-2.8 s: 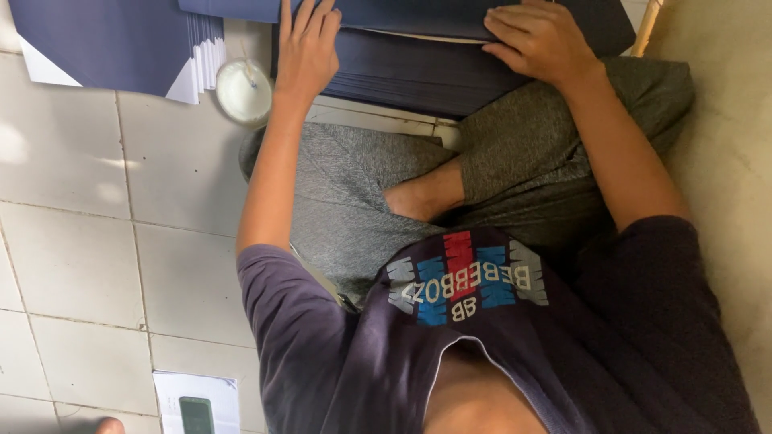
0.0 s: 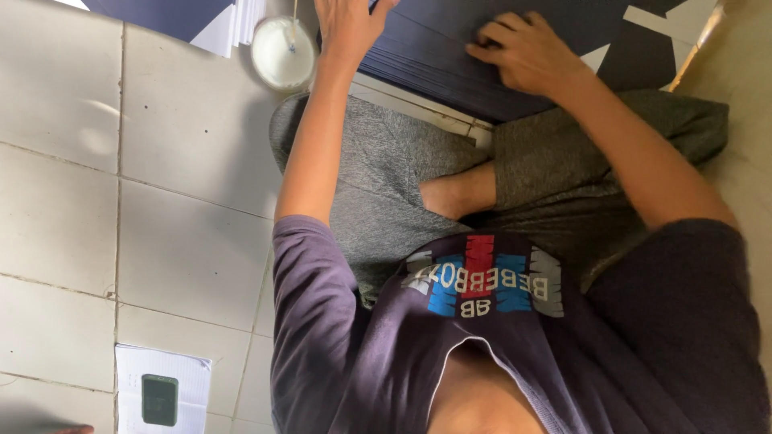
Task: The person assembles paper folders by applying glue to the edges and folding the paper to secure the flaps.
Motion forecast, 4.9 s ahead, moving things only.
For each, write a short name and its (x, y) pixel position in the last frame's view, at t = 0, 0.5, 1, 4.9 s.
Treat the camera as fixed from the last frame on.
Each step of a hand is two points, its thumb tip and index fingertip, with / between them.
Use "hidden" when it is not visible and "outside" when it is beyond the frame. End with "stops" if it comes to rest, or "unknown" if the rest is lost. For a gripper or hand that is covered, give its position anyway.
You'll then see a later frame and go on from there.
navy POLO paper folder: (452, 27) (494, 40) (492, 33) outside
right hand: (502, 62)/(468, 49) (602, 93)/(576, 91) (611, 12)/outside (537, 54)/(532, 42)

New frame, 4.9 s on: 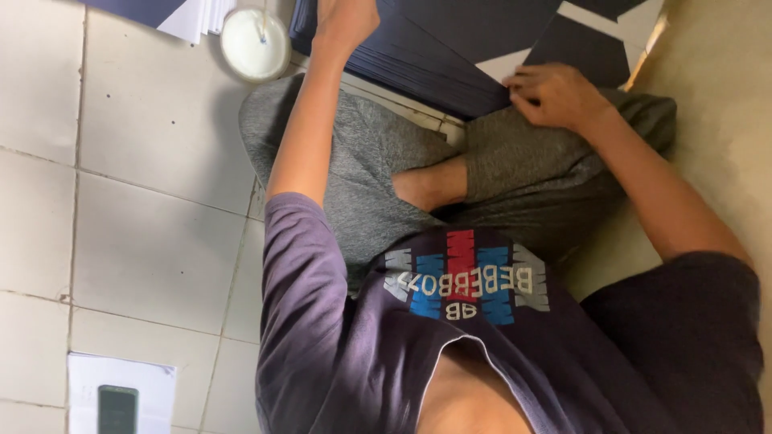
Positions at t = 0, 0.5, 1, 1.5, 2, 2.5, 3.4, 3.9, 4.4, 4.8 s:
navy POLO paper folder: (452, 27) outside outside outside (414, 42) (400, 22) (415, 6) (434, 14) (437, 24) (436, 27)
right hand: (510, 95)/(505, 83) outside outside outside (602, 166)/(554, 139) outside outside outside outside outside

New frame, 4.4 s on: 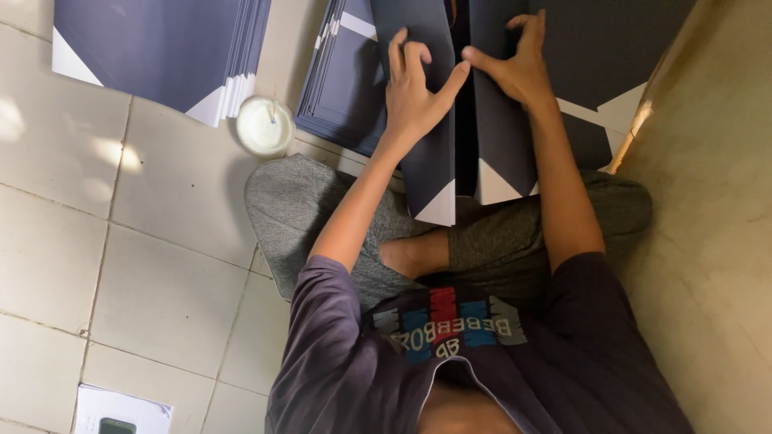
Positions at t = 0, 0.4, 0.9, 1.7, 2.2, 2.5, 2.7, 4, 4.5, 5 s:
navy POLO paper folder: (461, 96) (460, 101) (453, 103) (468, 98) (506, 112) (502, 102) (513, 107) (519, 119) (522, 122) (515, 128)
left hand: (463, 68)/(428, 64) (443, 62)/(426, 81) (423, 70)/(409, 78) (395, 66)/(338, 2) (427, 75)/(397, 34) (433, 81)/(402, 44) (448, 87)/(421, 55) (438, 52)/(431, 26) (435, 44)/(428, 25) (426, 40)/(419, 21)
right hand: (470, 51)/(507, 26) (489, 46)/(515, 33) (472, 55)/(507, 33) (569, 31)/outside (566, 76)/(604, 25) (540, 100)/(609, 23) (483, 78)/(490, 22) (422, 94)/(440, 26) (421, 109)/(439, 45) (436, 77)/(440, 37)

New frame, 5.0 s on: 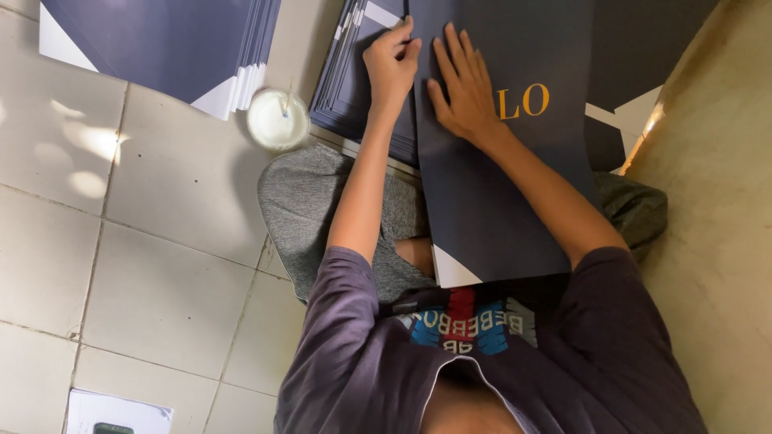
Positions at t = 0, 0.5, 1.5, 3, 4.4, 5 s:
navy POLO paper folder: (507, 133) (490, 140) (489, 134) (501, 121) (470, 102) (469, 105)
left hand: (419, 39)/(413, 18) (395, 23)/(392, 34) (385, 13)/(371, 34) (404, 26)/(410, 22) (441, 78)/(412, 43) (457, 98)/(426, 43)
right hand: (429, 79)/(435, 38) (460, 94)/(483, 40) (560, 77)/(565, 66) (419, 109)/(426, 63) outside (460, 18)/outside

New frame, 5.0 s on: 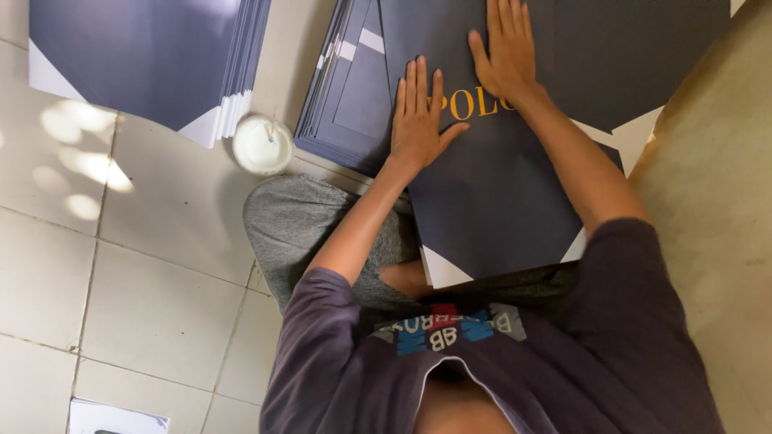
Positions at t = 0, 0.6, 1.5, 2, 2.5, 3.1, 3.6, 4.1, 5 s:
navy POLO paper folder: (482, 133) hidden hidden (471, 72) (479, 69) (495, 45) (498, 33) (507, 35) (503, 69)

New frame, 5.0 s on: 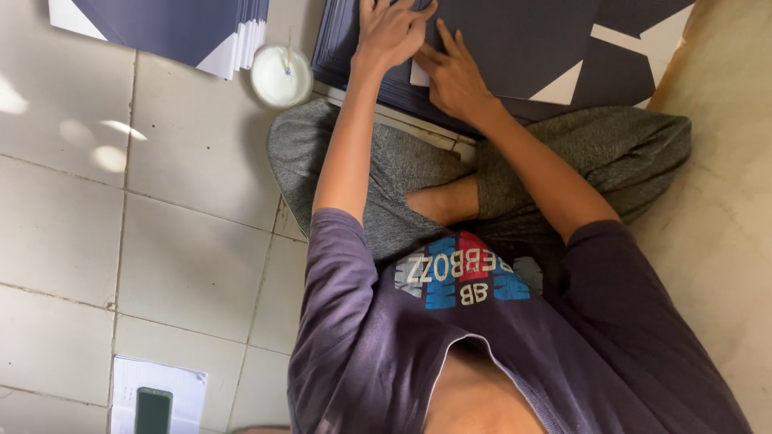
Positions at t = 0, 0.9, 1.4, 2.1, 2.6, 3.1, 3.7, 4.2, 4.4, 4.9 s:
navy POLO paper folder: (513, 42) (496, 32) (482, 21) (483, 23) outside outside (195, 13) (194, 2) (190, 6) outside
left hand: (420, 13)/(438, 5) (430, 46)/(453, 26) (439, 33)/outside (403, 32)/(394, 4) (411, 58)/(397, 34) (285, 41)/outside (202, 40)/(165, 53) (220, 36)/(165, 50) (216, 39)/(151, 50) (272, 18)/outside
right hand: (436, 71)/(408, 43) (564, 61)/(560, 48) (526, 33)/(544, 10) (538, 39)/(562, 9) (537, 42)/(545, 30) (441, 1)/outside outside (256, 32)/outside (261, 35)/outside (334, 13)/outside

